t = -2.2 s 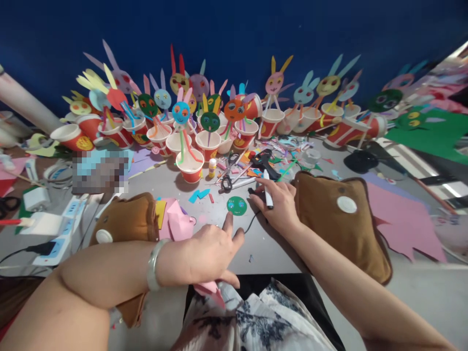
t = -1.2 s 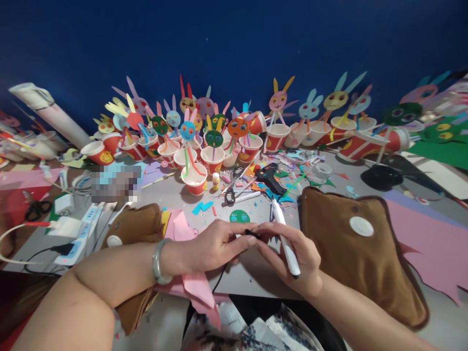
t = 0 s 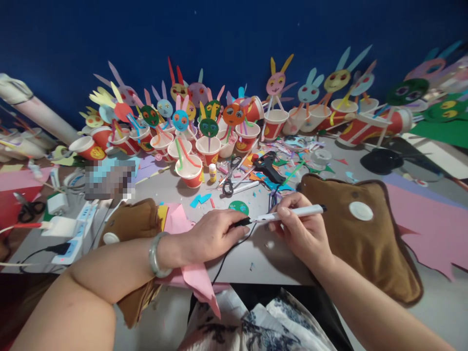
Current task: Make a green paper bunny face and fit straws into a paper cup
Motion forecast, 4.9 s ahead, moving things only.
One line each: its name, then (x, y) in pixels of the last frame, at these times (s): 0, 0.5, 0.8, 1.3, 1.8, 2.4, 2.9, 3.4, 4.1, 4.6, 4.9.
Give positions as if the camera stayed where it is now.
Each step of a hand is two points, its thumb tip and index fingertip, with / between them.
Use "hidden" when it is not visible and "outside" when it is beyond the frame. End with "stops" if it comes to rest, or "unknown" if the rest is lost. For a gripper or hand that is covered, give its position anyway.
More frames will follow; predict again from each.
white marker pen: (291, 214) (290, 232) (279, 229) (273, 239) (268, 245) (268, 251) (282, 218) (296, 163) stops
black marker cap: (242, 222) (253, 247) (249, 239) hidden hidden hidden (253, 228) hidden hidden hidden hidden
small blue paper pieces: (205, 198) (205, 198) (205, 198) (205, 198) (205, 198) (205, 198) (205, 198) (205, 198) (203, 197) (202, 197) (216, 192)
left hand: (251, 227)/(247, 234) (259, 258)/(251, 264) (253, 243)/(241, 250) (258, 238)/(242, 252) (255, 244)/(238, 259) (252, 248)/(244, 263) (266, 264)/(246, 228) (248, 265)/(244, 255) (237, 265)/(241, 260) (235, 266)/(239, 260) (235, 258)/(238, 259)
right hand: (278, 207)/(281, 213) (276, 238)/(281, 235) (291, 213)/(286, 220) (269, 238)/(265, 240) (253, 249)/(262, 251) (254, 261)/(261, 259) (281, 225)/(283, 226) (287, 176)/(283, 163) (207, 199)/(207, 195) (207, 196)/(204, 196) (219, 194)/(222, 193)

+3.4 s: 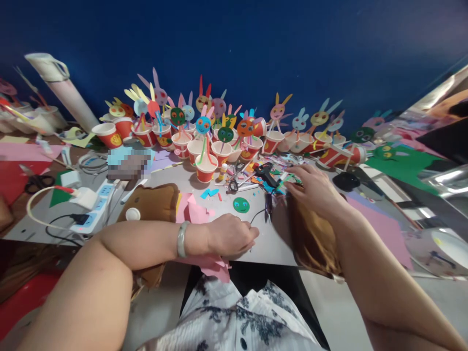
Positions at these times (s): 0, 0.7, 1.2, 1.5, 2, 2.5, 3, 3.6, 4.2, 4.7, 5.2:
small blue paper pieces: (214, 192) (212, 191) (213, 190) (227, 186) (249, 186) (252, 196) (253, 193) (248, 192) (244, 191) hidden hidden
left hand: (253, 244)/(248, 238) (241, 246)/(245, 242) (240, 246)/(244, 242) (241, 240)/(243, 241) (252, 233)/(245, 232) (255, 202)/(248, 200) (249, 210)/(247, 204) (241, 228)/(243, 225) (241, 231)/(243, 221) (240, 230)/(240, 218) (241, 219)/(237, 201)
right hand: (285, 180)/(282, 170) (216, 193)/(216, 190) (218, 189)/(214, 190) (230, 188)/(232, 188) (251, 187)/(253, 184) (256, 194)/(253, 188) (256, 190)/(256, 194) (253, 192)/(248, 192) (249, 191)/(246, 193) (250, 187)/(247, 189) (245, 189)/(241, 189)

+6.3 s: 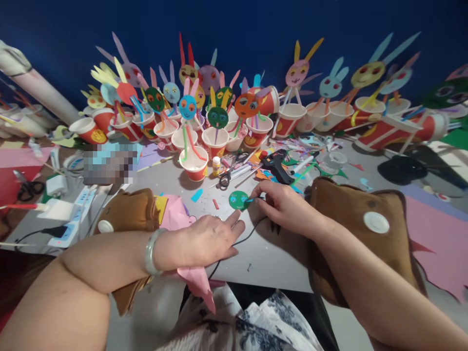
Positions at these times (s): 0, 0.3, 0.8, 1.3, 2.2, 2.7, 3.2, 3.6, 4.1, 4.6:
small blue paper pieces: (249, 200) (253, 214) (250, 214) (247, 217) (248, 206) (245, 204) (244, 206) (244, 208) (247, 206) (241, 209)
left hand: (233, 257)/(236, 233) (235, 266)/(239, 239) (244, 236)/(234, 222) (241, 215)/(239, 220) (241, 208)/(238, 211) (241, 205)/(238, 209) (243, 208)/(239, 215) (242, 215)/(233, 217) (242, 210)/(236, 212) (239, 217)/(232, 217)
right hand: (259, 200)/(252, 199) (257, 214)/(253, 217) (248, 212)/(248, 214) (246, 220)/(247, 213) (257, 197)/(261, 203) (245, 206)/(254, 206) (243, 213)/(252, 208) (242, 212)/(251, 203) (256, 186)/(252, 189) (242, 210)/(246, 207)

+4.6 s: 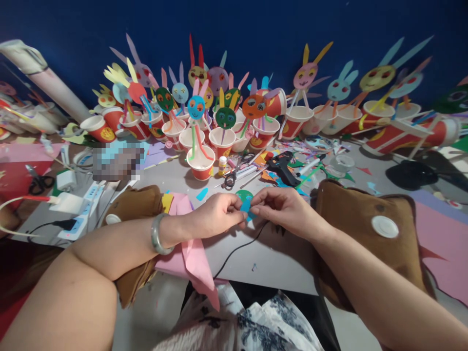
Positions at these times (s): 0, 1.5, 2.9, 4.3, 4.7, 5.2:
small blue paper pieces: (247, 209) (242, 219) stops
left hand: (245, 217)/(238, 216) (219, 248)/(235, 229) (216, 238)/(230, 228) (223, 241)/(227, 233) (220, 245)/(231, 232) (226, 254)/(234, 232)
right hand: (249, 209)/(252, 207) (252, 218)/(251, 218) (253, 247)/(245, 222) (258, 250)/(243, 224) (260, 253)/(244, 226) (252, 255)/(251, 236)

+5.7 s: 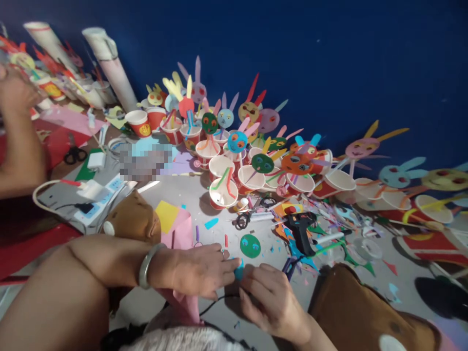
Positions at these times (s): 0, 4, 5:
left hand: (219, 298)/(229, 277) (212, 289)/(229, 278) (211, 287)/(239, 274)
right hand: (243, 286)/(241, 294) (215, 310)/(233, 297) (211, 315)/(225, 293)

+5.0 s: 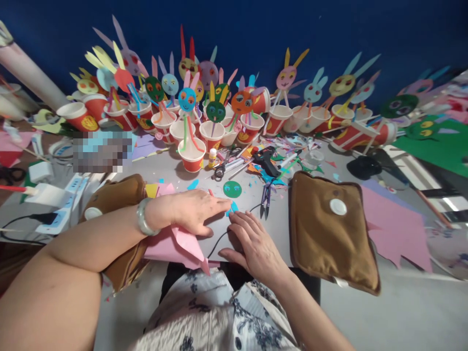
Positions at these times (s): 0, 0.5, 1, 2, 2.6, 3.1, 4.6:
yellow glue stick with white end: (212, 157) (212, 157) (212, 157) (212, 157) (212, 157) (227, 159) (241, 214)
left hand: (212, 231)/(232, 211) (207, 227)/(224, 216) (203, 220)/(217, 219) (208, 213)/(220, 218) (206, 215)/(225, 212) (200, 215)/(226, 210) (207, 214)/(227, 214)
right hand: (220, 251)/(226, 231) (259, 232)/(249, 229) (319, 163)/(312, 151) (273, 161)/(273, 165) (227, 172)/(228, 161) (217, 162)/(221, 160) (234, 216)/(230, 210)

